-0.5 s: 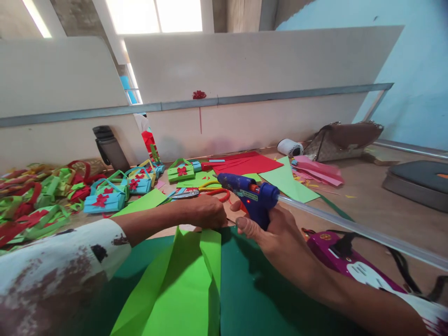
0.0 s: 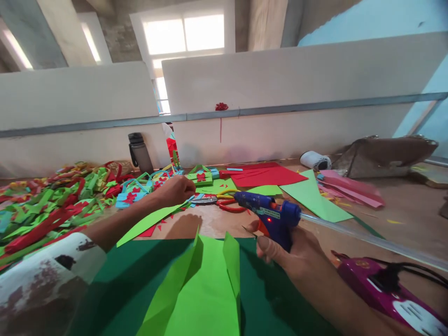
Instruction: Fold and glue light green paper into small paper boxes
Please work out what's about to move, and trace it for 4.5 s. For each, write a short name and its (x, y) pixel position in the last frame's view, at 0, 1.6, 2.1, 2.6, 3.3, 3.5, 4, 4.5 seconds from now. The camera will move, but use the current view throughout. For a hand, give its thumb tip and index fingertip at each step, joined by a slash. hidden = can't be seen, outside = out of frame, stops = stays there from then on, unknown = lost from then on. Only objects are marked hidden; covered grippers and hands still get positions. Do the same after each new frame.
blue hot glue gun: (274, 215) (260, 229) (259, 228) (260, 227) (259, 230) (258, 230) (257, 230) (256, 223)
right hand: (256, 231)/(254, 230) (244, 246)/(241, 248) (243, 243)/(241, 248) (244, 245)/(240, 248) (243, 253)/(240, 249) (241, 249)/(239, 253) (243, 251)/(240, 254) (242, 246)/(238, 243)

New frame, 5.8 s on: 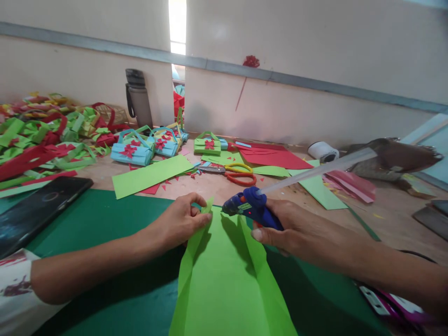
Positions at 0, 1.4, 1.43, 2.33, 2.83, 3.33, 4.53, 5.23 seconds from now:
blue hot glue gun: (252, 204) (250, 204) (250, 204) (265, 204) (286, 195) (287, 202) (277, 205) (277, 205)
folded light green paper sheet: (225, 275) (226, 270) (226, 270) (226, 269) (226, 262) (230, 257) (243, 260) (240, 261)
left hand: (215, 216)/(209, 211) (215, 216)/(209, 212) (214, 216)/(209, 212) (216, 216)/(210, 212) (198, 216)/(206, 213) (208, 245)/(220, 231) (205, 232)/(221, 226) (208, 256)/(232, 232)
right hand: (252, 230)/(265, 234) (254, 230)/(267, 231) (254, 230)/(266, 232) (261, 239)/(267, 240) (274, 208)/(262, 206) (276, 217)/(263, 213) (269, 214)/(255, 214) (268, 214)/(254, 215)

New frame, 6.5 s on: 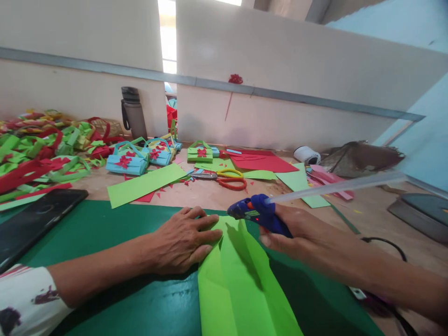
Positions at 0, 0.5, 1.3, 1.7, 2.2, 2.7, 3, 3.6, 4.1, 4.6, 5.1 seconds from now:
blue hot glue gun: (257, 210) (245, 211) (244, 213) (246, 214) (247, 212) (250, 216) (273, 193) (283, 199) (270, 204) (265, 202) (262, 203)
folded light green paper sheet: (238, 278) (237, 277) (237, 275) (238, 275) (238, 274) (239, 275) (237, 276) (238, 274) (231, 266) (231, 263) (233, 263)
right hand: (262, 235)/(268, 239) (253, 234)/(251, 226) (253, 236)/(252, 229) (256, 238)/(256, 233) (258, 234)/(256, 230) (259, 238)/(263, 237) (267, 221)/(281, 229) (262, 208)/(258, 215) (255, 209)/(248, 215) (248, 211)/(244, 216) (246, 210)/(241, 215)

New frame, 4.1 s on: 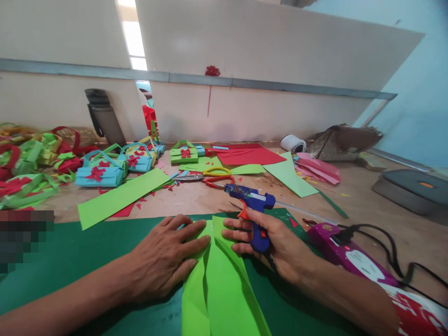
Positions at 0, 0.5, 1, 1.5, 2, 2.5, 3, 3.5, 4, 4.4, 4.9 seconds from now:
blue hot glue gun: (255, 203) (248, 201) (246, 202) (249, 202) (255, 201) (257, 200) (261, 201) (293, 181) (274, 196) (271, 200) (271, 200)
left hand: (195, 258)/(213, 243) (196, 258)/(213, 243) (203, 251)/(217, 237) (210, 246)/(216, 235) (212, 247)/(219, 232) (212, 248)/(222, 234) (204, 247)/(219, 240) (206, 246)/(215, 244) (205, 245)/(208, 245) stops
right hand: (241, 210)/(234, 217) (233, 212)/(230, 218) (230, 212)/(226, 218) (232, 211)/(229, 216) (236, 205)/(232, 210) (236, 206)/(232, 210) (239, 207)/(234, 211) (264, 200)/(265, 201) (295, 204)/(268, 185) (285, 196)/(262, 184) (279, 203)/(262, 195)

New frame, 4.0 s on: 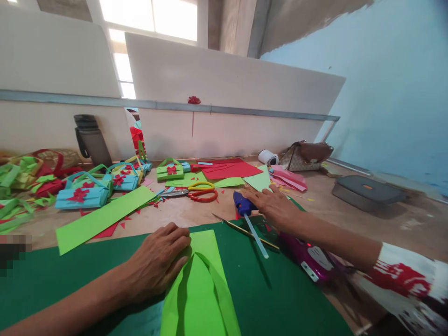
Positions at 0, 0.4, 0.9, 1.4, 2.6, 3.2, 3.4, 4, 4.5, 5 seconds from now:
folded light green paper sheet: (197, 285) (198, 286) (200, 294) (197, 294) (194, 318) (193, 308) (196, 301) (208, 299) (208, 296) (209, 294)
left hand: (187, 255)/(189, 255) (186, 255)/(189, 255) (187, 255)/(188, 257) (184, 249)/(187, 251) (184, 255)/(186, 243) (184, 256)/(177, 259) (189, 238)/(181, 239) (208, 262)/(209, 230) (206, 250)/(202, 238) (205, 248)/(203, 235)
right hand: (266, 210)/(244, 195) (259, 204)/(240, 194) (250, 210)/(237, 204) (213, 249)/(208, 251) (206, 261)/(197, 242) (199, 247)/(197, 224) (200, 251)/(201, 249) (214, 233)/(215, 242) (209, 236)/(208, 235) (211, 251)/(205, 213)

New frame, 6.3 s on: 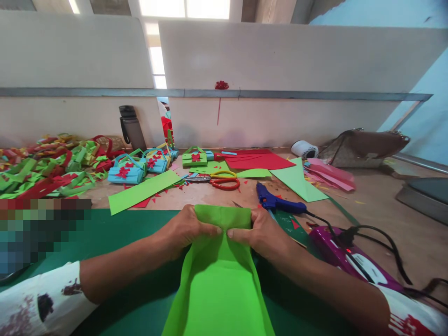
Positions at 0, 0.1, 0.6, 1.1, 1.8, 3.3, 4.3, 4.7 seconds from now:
folded light green paper sheet: (221, 273) (220, 274) (221, 275) (212, 275) (215, 271) (222, 268) (229, 273) (233, 277)
left hand: (224, 236)/(225, 226) (224, 235)/(227, 227) (218, 240)/(222, 234) (220, 235)/(223, 234) (215, 234)/(222, 232) (221, 240)/(229, 230) (227, 244)/(227, 236) (219, 251)/(227, 243)
right hand: (227, 237)/(225, 234) (227, 237)/(226, 235) (232, 241)/(229, 241) (231, 245)/(222, 237) (232, 252)/(214, 238) (235, 231)/(233, 232) (232, 241)/(227, 227) (234, 238)/(231, 228)

